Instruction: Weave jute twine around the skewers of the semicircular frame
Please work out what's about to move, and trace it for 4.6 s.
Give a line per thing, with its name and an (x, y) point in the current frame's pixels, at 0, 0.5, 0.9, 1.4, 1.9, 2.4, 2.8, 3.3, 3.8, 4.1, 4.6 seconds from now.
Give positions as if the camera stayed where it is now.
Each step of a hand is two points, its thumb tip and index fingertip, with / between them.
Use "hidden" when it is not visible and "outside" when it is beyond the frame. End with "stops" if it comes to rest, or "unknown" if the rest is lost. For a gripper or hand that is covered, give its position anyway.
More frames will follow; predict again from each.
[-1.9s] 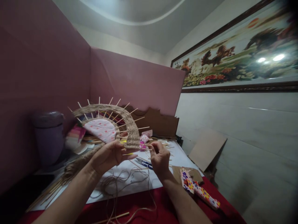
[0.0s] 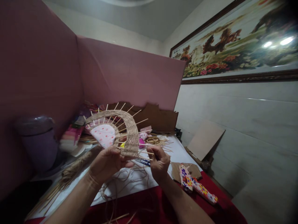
semicircular woven skewer frame: (113, 129) (109, 129) (108, 129) (110, 130) (111, 130) (107, 130) (104, 127) (105, 128) (112, 129) (115, 132) (115, 132)
left hand: (121, 153)/(128, 139) (121, 151)/(129, 140) (121, 151)/(129, 142) (121, 153)/(130, 140) (125, 155)/(135, 145) (124, 153)/(134, 141) (122, 151)/(131, 137) (122, 152)/(131, 138) (126, 157)/(135, 151) (128, 160)/(136, 145) (127, 159)/(138, 146)
right hand: (149, 149)/(147, 151) (153, 149)/(152, 148) (155, 151)/(154, 149) (147, 150)/(144, 150) (141, 153)/(138, 156) (146, 146)/(145, 147) (153, 143)/(152, 143) (153, 142)/(152, 143) (148, 145)/(146, 146) (147, 146)/(145, 146) (148, 145)/(147, 145)

